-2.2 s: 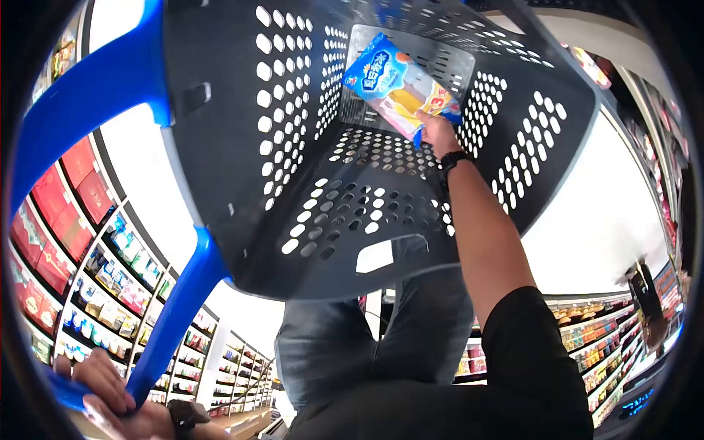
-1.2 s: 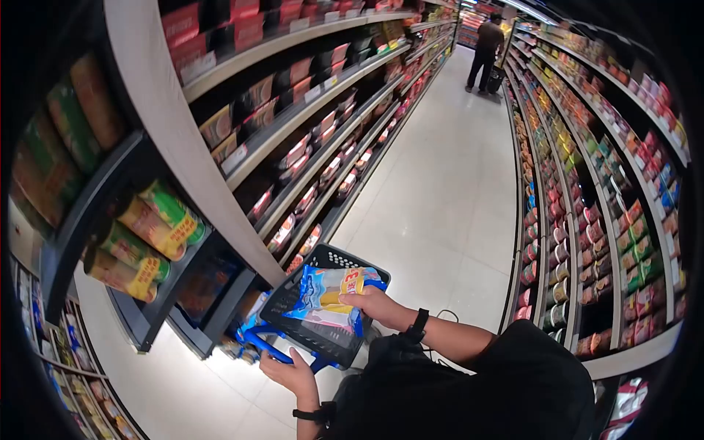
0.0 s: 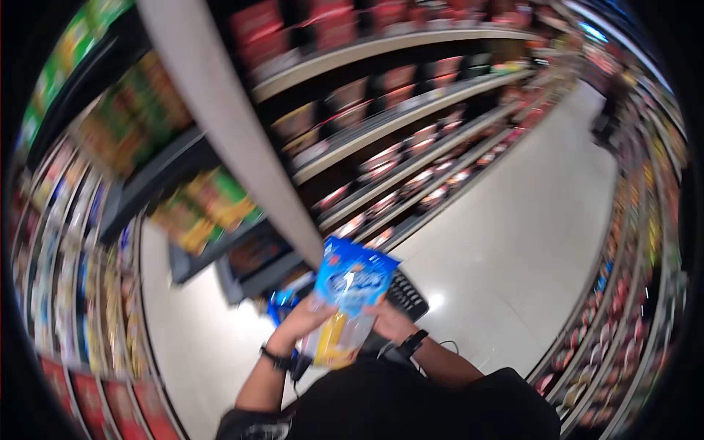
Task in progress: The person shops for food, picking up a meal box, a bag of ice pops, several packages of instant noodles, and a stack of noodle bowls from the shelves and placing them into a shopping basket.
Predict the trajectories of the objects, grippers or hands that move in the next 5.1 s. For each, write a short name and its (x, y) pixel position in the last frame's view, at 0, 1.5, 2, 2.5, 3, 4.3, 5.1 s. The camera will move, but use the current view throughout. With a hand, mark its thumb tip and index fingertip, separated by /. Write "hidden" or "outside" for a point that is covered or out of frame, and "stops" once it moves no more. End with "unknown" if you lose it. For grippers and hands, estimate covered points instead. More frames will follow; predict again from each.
black shopping basket with blue handle: (391, 302) (391, 302) (379, 309) (382, 307) (400, 291) (415, 271) (456, 240)
blue bag of ice pops: (347, 299) (230, 282) (238, 277) hidden hidden hidden hidden
left hand: (336, 307)/(339, 295) (215, 264)/(221, 261) (230, 255)/(235, 254) (240, 251)/(244, 249) (237, 253)/(240, 249) (302, 290)/(299, 283) (441, 217)/(439, 216)
right hand: (364, 307)/(356, 291) (330, 333)/(333, 333) (282, 343)/(293, 334) (294, 341)/(298, 339) (326, 326)/(334, 328) (366, 290)/(373, 290) (450, 228)/(453, 228)

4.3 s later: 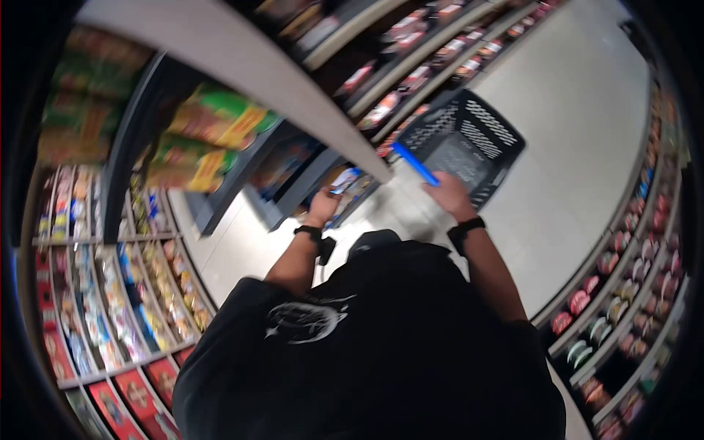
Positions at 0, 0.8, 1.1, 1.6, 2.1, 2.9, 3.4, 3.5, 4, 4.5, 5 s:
black shopping basket with blue handle: (462, 151) (524, 71) (545, 52) (577, 37) (583, 10) (612, 20) hidden hidden hidden hidden hidden
left hand: (343, 195)/(337, 187) (498, 88)/(494, 87) (521, 59)/(518, 59) (557, 33)/(553, 34) (574, 10)/(572, 12) (602, 13)/(599, 13) (608, 9)/(605, 9) unknown
right hand: (423, 185)/(430, 183) (511, 102)/(514, 102) (535, 71)/(535, 72) (569, 40)/(568, 41) (581, 18)/(581, 22) (608, 16)/(609, 19) unknown

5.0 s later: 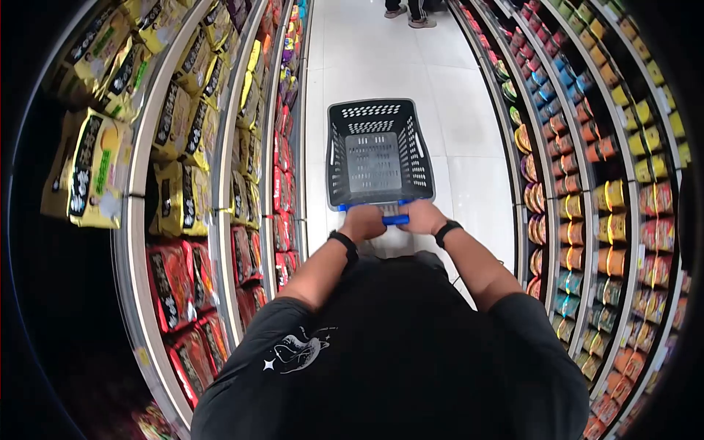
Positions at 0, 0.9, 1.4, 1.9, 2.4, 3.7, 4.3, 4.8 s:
black shopping basket with blue handle: (378, 156) (368, 17) outside outside outside outside outside outside
left hand: (380, 226)/(376, 223) (365, 33)/(361, 34) (342, 1)/(341, 3) outside outside outside outside outside
right hand: (401, 226)/(405, 221) (383, 29)/(383, 27) (358, 0)/outside outside outside outside outside outside

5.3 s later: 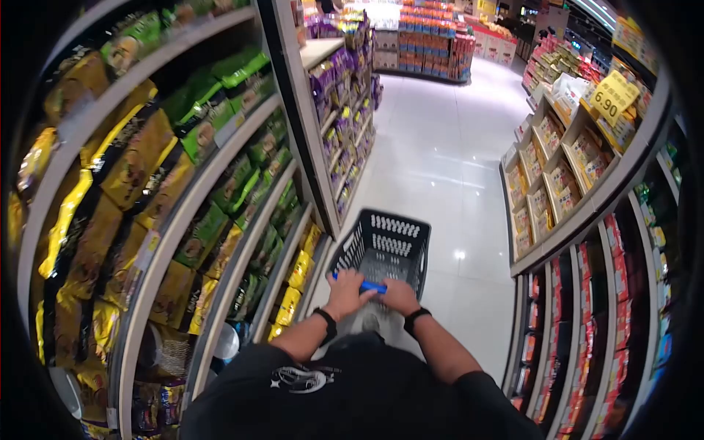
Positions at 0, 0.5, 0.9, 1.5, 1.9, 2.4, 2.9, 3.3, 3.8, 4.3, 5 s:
black shopping basket with blue handle: (385, 253) (394, 176) (416, 141) (413, 111) (411, 106) (417, 109) (405, 114) (401, 114) (396, 112) stops
purple and yellow instant noodle multipack: hidden hidden hidden hidden hidden (349, 28) (349, 28) (349, 28) (349, 28) (351, 23) (387, 6)
left hand: (374, 293)/(363, 282) (398, 203)/(388, 196) (410, 158)/(400, 157) (408, 124)/(401, 125) (397, 113)/(390, 115) (400, 117)/(403, 120) (387, 125)/(390, 129) (392, 130)/(391, 131) (396, 128)/(395, 129) (396, 127)/(395, 128) (393, 133)/(394, 135)
right hand: (378, 293)/(383, 288) (409, 209)/(407, 206) (415, 165)/(413, 162) (461, 163)/(460, 164) (493, 181)/(492, 183) (471, 130)/(469, 130) (434, 92)/(435, 93) (383, 15)/(385, 17) (351, 7)/(355, 8) (349, 12)/(349, 13) outside

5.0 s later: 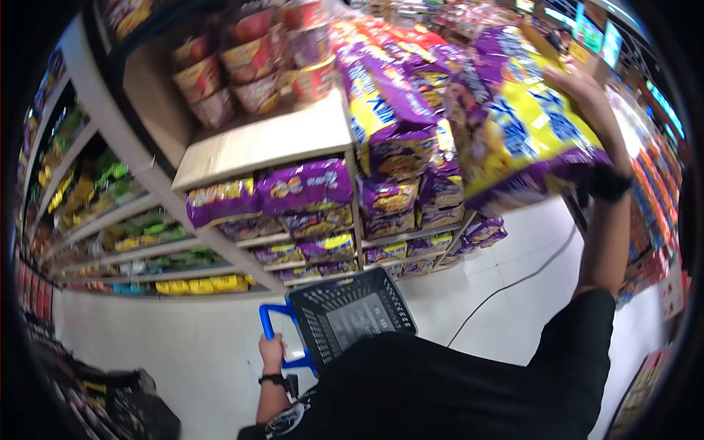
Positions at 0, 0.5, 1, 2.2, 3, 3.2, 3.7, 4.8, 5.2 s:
black shopping basket with blue handle: (350, 317) (338, 319) (326, 319) (315, 302) (307, 341) (289, 353) (269, 360) (260, 344) (266, 350)
purple and yellow instant noodle multipack: (523, 123) (390, 274) (360, 308) (344, 326) (286, 361) stops
left hand: (279, 334)/(278, 336) (277, 333)/(277, 336) (278, 332)/(278, 335) (285, 332)/(283, 334) (255, 355)/(255, 357) (240, 368)/(239, 371) (219, 394)/(218, 397) stops
right hand: (547, 69)/(544, 82) (442, 230)/(459, 230) (362, 306)/(376, 301) (356, 339)/(358, 338) (335, 292)/(340, 295) (292, 238)/(295, 231) (284, 44)/(303, 25) (282, 14)/(307, 0) (293, 11)/outside

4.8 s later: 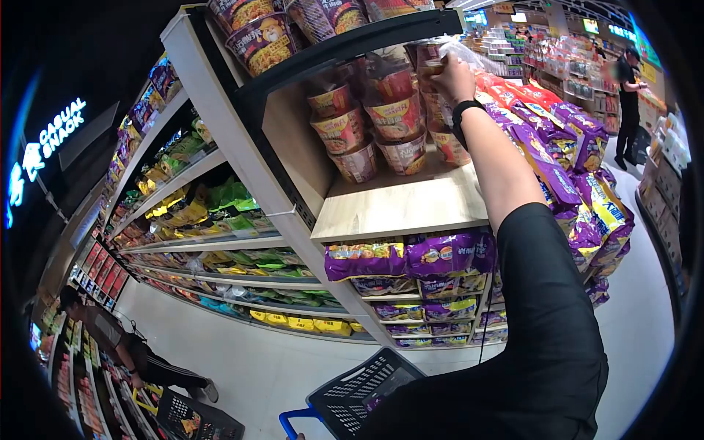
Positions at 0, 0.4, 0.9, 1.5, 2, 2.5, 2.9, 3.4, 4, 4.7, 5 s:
black shopping basket with blue handle: (363, 394) (366, 399) (360, 407) (327, 422) (327, 422) (337, 414) (344, 402) (346, 396) (361, 387) (369, 398) (368, 397)
plastic-wrapped stack of noodle bowls: (443, 108) (454, 113) (446, 185) (353, 382) (356, 402) (376, 390) (394, 392) (402, 390) (419, 391) stops
left hand: (301, 434)/(300, 437) (300, 434)/(299, 437) (301, 430)/(287, 431) (362, 415)/(316, 382) (362, 418)/(324, 399) (301, 425)/(281, 425) (292, 425)/(295, 432) (296, 422)/(297, 431) (299, 414)/(296, 420) (301, 420)/(298, 426) (301, 422)/(299, 428)
right hand: (428, 73)/(449, 60) (447, 73)/(473, 62) (488, 159)/(494, 139) (349, 414)/(346, 388) (341, 414)/(340, 403) (368, 390)/(378, 389) (389, 387)/(394, 384) (406, 394)/(408, 392) (421, 399)/(424, 398) (387, 91)/(406, 80) (365, 73)/(390, 50)

